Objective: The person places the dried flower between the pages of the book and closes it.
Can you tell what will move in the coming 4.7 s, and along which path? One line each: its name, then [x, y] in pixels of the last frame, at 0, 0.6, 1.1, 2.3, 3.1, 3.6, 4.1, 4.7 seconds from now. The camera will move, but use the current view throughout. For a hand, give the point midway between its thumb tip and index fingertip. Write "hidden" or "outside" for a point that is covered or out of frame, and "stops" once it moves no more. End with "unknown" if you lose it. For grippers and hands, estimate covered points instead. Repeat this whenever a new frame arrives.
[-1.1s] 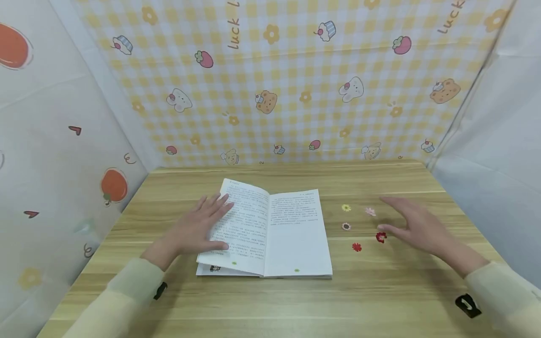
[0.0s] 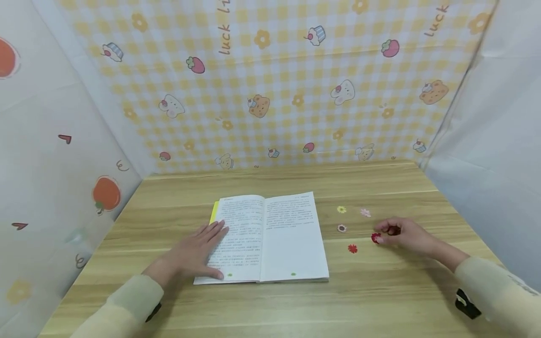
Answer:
dark crimson dried flower: [375, 238] [376, 238] [375, 237] [376, 237] [371, 229] [339, 226] [302, 223] [277, 232]
right hand: [375, 236] [374, 237] [375, 239] [376, 239] [371, 229] [339, 225] [302, 223] [275, 233]

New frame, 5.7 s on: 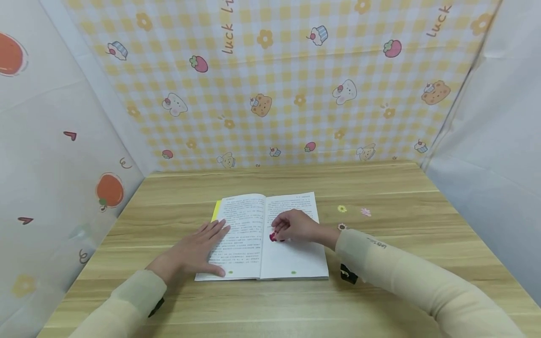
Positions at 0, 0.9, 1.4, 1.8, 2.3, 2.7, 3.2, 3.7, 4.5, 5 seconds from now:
right hand: [271, 236] [300, 205] [303, 200] [302, 201] [305, 192] [314, 196] [302, 212] [273, 227] [257, 250] [252, 252]

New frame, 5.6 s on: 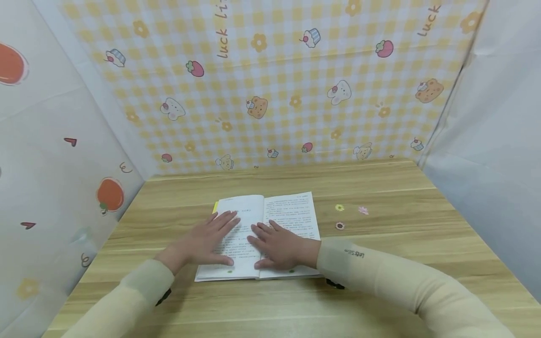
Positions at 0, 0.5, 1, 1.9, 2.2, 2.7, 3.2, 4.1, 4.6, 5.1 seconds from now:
bright red dried flower: [350, 246] [350, 246] [350, 246] [350, 246] [350, 246] [350, 245] [349, 245] [350, 243] [341, 235] [316, 227]
right hand: [247, 253] [247, 253] [254, 247] [328, 232] [345, 241] [347, 245] [346, 246] [349, 246] [340, 238] [313, 229]

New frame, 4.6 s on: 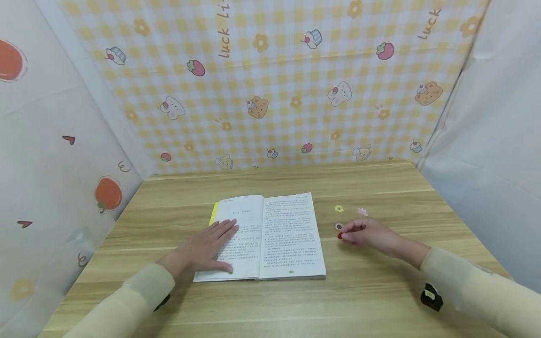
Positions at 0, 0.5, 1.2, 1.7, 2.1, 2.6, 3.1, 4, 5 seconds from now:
bright red dried flower: [341, 236] [316, 227] [276, 229] [268, 235] stops
right hand: [340, 239] [313, 230] [273, 231] [265, 237] [265, 238] [268, 231] [283, 214] [299, 201] [307, 193]

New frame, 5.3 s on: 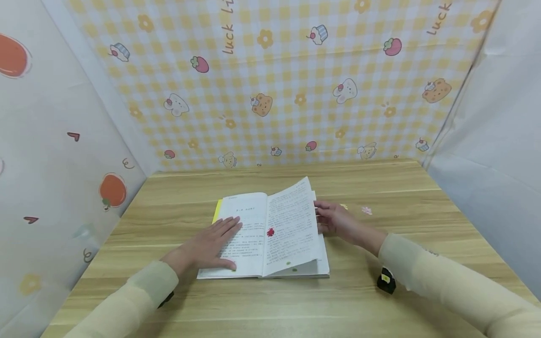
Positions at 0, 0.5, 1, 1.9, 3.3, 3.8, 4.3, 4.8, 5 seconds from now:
right hand: [310, 208] [290, 217] [268, 224] [252, 244] [249, 248] [266, 238] [309, 222] [339, 219] [342, 223]

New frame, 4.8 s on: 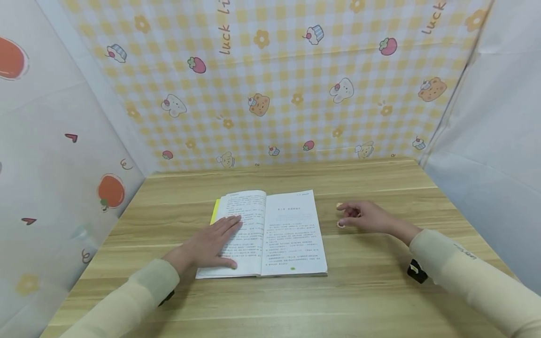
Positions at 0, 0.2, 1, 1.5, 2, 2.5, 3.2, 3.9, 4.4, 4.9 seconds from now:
pale pink dried flower with dark center: [341, 223] [341, 223] [340, 224] [342, 225] [337, 220] [310, 217] [274, 228] [270, 231] stops
right hand: [337, 218] [339, 222] [338, 226] [340, 227] [335, 222] [308, 217] [272, 230] [265, 234] [265, 229] [283, 214]

